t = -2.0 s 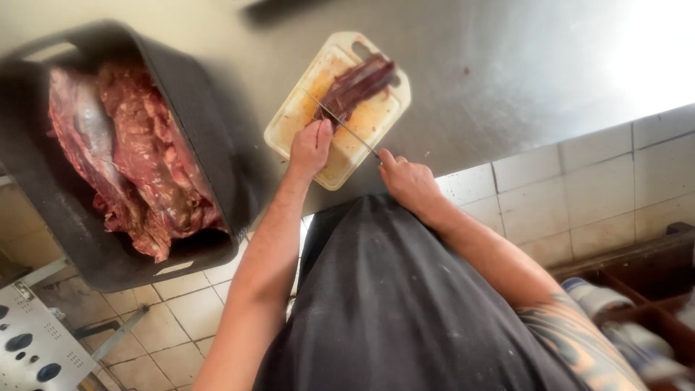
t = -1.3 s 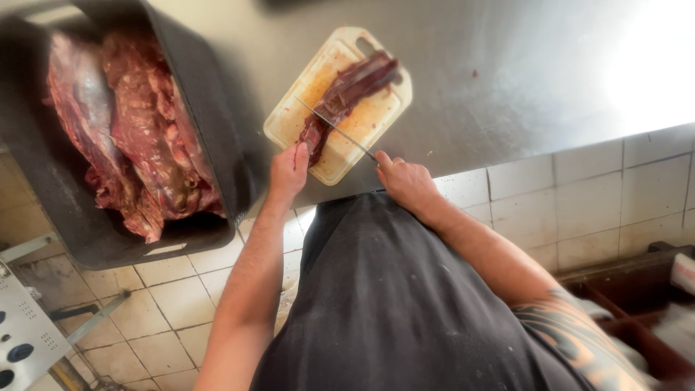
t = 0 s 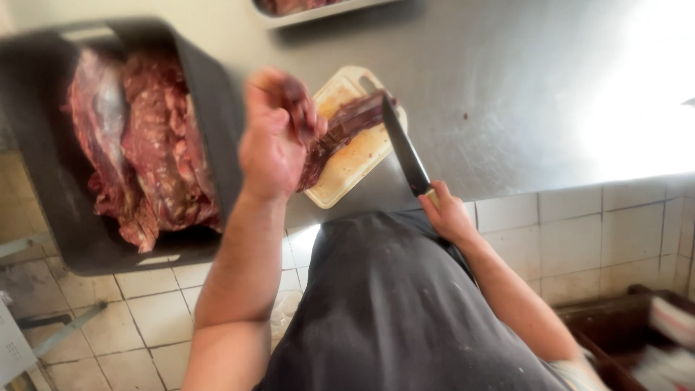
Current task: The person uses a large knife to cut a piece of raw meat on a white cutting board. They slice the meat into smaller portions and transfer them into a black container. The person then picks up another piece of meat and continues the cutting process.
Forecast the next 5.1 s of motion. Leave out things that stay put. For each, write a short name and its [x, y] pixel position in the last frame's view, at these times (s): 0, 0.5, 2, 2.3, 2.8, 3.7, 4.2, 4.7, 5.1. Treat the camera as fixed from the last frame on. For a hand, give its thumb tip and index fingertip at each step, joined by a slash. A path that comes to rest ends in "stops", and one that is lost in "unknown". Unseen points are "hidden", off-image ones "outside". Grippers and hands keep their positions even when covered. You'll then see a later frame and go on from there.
large knife with cream handle: [409, 160] [453, 155] [383, 181] [378, 177] [363, 169] [495, 97] [439, 146] [374, 155] [361, 161]
left hand: [285, 113]/[285, 93] outside [354, 138]/[341, 99] [347, 133]/[339, 100] [333, 134]/[337, 103] [357, 131]/[338, 103] [358, 99]/[361, 105] [339, 128]/[332, 142] [334, 139]/[334, 147]
right hand: [422, 200]/[430, 187] [456, 195]/[465, 183] [382, 218]/[382, 224] [377, 214]/[376, 224] [352, 197]/[352, 206] [453, 121]/[470, 116] [436, 184]/[449, 173] [397, 188]/[400, 173] [386, 193]/[390, 180]

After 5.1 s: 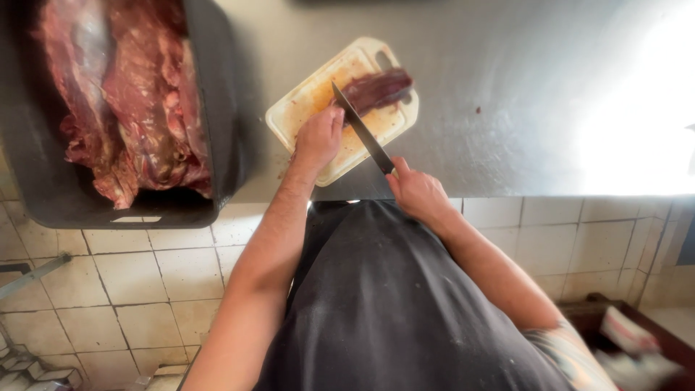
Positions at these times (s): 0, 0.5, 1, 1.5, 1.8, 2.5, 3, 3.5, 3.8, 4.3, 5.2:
large knife with cream handle: [369, 141] [390, 150] [440, 132] [410, 131] [403, 134] [380, 153] [365, 130] [373, 144] [367, 147] [352, 171] [489, 145]
long strip of dark red meat: [350, 105] [357, 104] [357, 104] [359, 100] [353, 105] [352, 101] [352, 101] [350, 104] [350, 103] [349, 105] [380, 97]
left hand: [344, 113]/[342, 123] [288, 92]/[321, 136] outside [339, 102]/[337, 102] [330, 100]/[333, 100] [328, 98]/[331, 103] [327, 100]/[330, 105] [323, 99]/[326, 105] [322, 101]/[326, 106] [309, 99]/[314, 104] [407, 41]/[387, 15]
right hand: [391, 178]/[396, 166] [413, 188]/[414, 172] [446, 176]/[452, 163] [425, 179]/[430, 161] [418, 182]/[423, 164] [404, 174]/[392, 149] [387, 148]/[374, 124] [396, 160]/[381, 136] [390, 164]/[376, 138] [376, 181]/[359, 160] [493, 181]/[497, 148]

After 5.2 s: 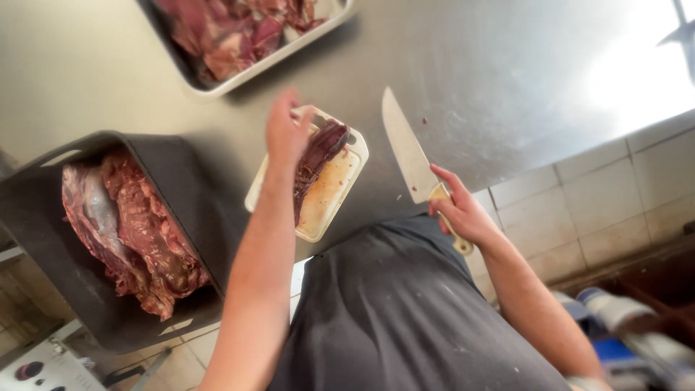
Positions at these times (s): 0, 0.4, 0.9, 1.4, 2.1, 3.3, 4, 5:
large knife with cream handle: [417, 168] [398, 173] [370, 192] [355, 213] [353, 211] [343, 140] [331, 178] [303, 184]
long strip of dark red meat: [315, 160] [306, 161] [298, 189] [302, 185] [306, 179] [302, 177] [299, 189] [296, 190]
left hand: [315, 108]/[291, 94] [321, 164]/[307, 140] [303, 179]/[285, 163] [309, 164]/[285, 154] [320, 171]/[288, 152] [319, 166]/[288, 153] [292, 163]/[292, 162] [287, 177]/[287, 177]
right hand: [432, 201]/[428, 166] [409, 211]/[419, 225] [379, 232]/[392, 240] [370, 248]/[374, 245] [365, 243]/[371, 244] [353, 187]/[365, 175] [365, 204]/[356, 179] [336, 203]/[321, 180]

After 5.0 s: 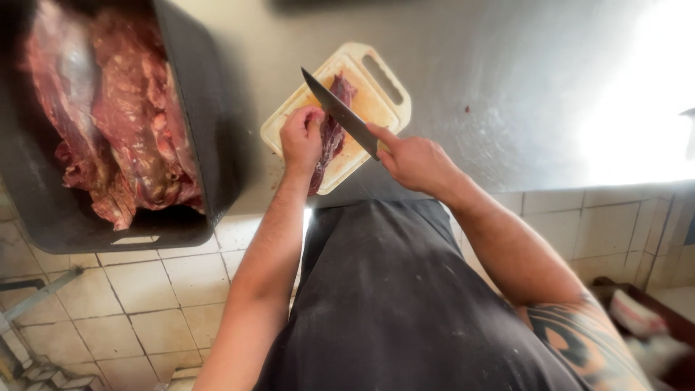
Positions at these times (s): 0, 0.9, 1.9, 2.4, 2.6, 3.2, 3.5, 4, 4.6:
large knife with cream handle: [352, 124] [343, 144] [427, 127] [398, 143] [400, 153] [382, 148] [392, 147] [369, 110] [351, 116]
long strip of dark red meat: [331, 130] [327, 129] [343, 120] [326, 127] [333, 116] stops
left hand: [322, 113]/[323, 113] [319, 123]/[321, 127] [364, 104]/[343, 65] [322, 130]/[328, 102] [328, 118]/[330, 101] [343, 109]/[336, 109] [339, 109]/[338, 110] [339, 106]/[338, 112] [327, 108]/[327, 113]
right hand: [381, 156]/[370, 127] [371, 178]/[363, 148] [442, 178]/[442, 148] [415, 189]/[413, 161] [414, 194]/[415, 163] [404, 183]/[400, 155] [423, 176]/[413, 152] [407, 133]/[392, 116] [382, 142]/[369, 121]

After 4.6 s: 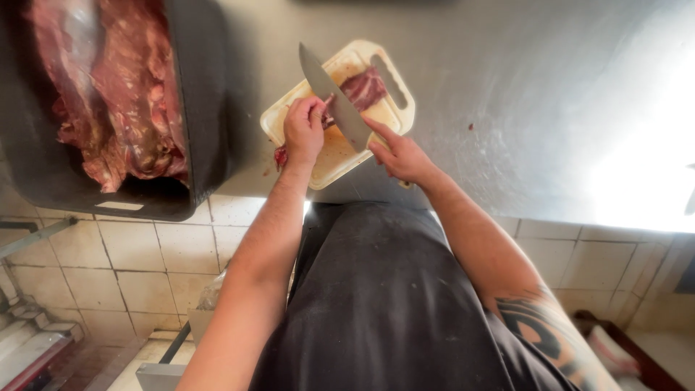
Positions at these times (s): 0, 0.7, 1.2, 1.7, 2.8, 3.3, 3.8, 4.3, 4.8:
large knife with cream handle: [346, 115] [366, 166] [346, 156] [362, 184] [307, 141] [349, 179] [323, 154] [316, 146] [311, 150]
long strip of dark red meat: [331, 112] [327, 112] [326, 113] [320, 116] [316, 120] [313, 121] [319, 115] [313, 116] [319, 116]
left hand: [324, 103]/[324, 108] [323, 122]/[309, 113] [313, 125]/[307, 127] [298, 131]/[294, 135] [277, 126]/[283, 135] [259, 126]/[266, 134] [281, 149]/[280, 149] [281, 182]/[281, 170] [277, 144]/[275, 135]
right hand: [374, 146]/[365, 122] [391, 199]/[387, 172] [368, 182]/[362, 158] [392, 205]/[381, 183] [335, 167]/[326, 144] [382, 204]/[370, 181] [350, 189]/[342, 161] [344, 180]/[336, 152] [340, 188]/[333, 160]

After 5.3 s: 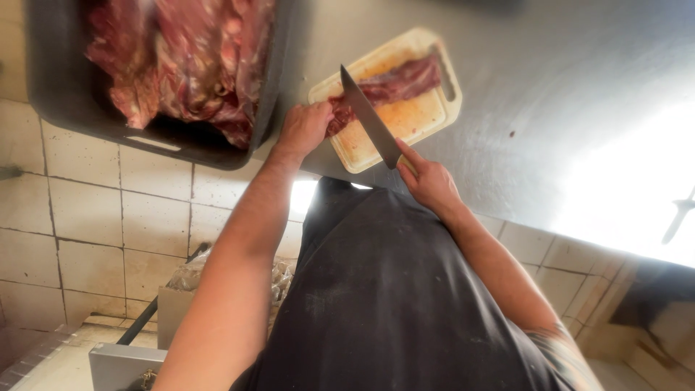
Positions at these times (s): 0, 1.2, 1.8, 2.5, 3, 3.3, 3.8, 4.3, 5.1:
large knife with cream handle: [376, 128] [515, 126] [482, 121] [420, 146] [379, 159] [375, 147] [374, 145] [405, 152] [390, 132]
long strip of dark red meat: [378, 91] [414, 77] [392, 81] [396, 103] [397, 105] [397, 102] [396, 99] [409, 95] [412, 94]
right hand: [398, 168]/[395, 141] [506, 167]/[517, 149] [485, 165]/[491, 143] [429, 191]/[436, 166] [405, 207]/[396, 184] [399, 192]/[390, 165] [399, 188]/[391, 161] [423, 198]/[420, 168] [410, 176]/[406, 150]

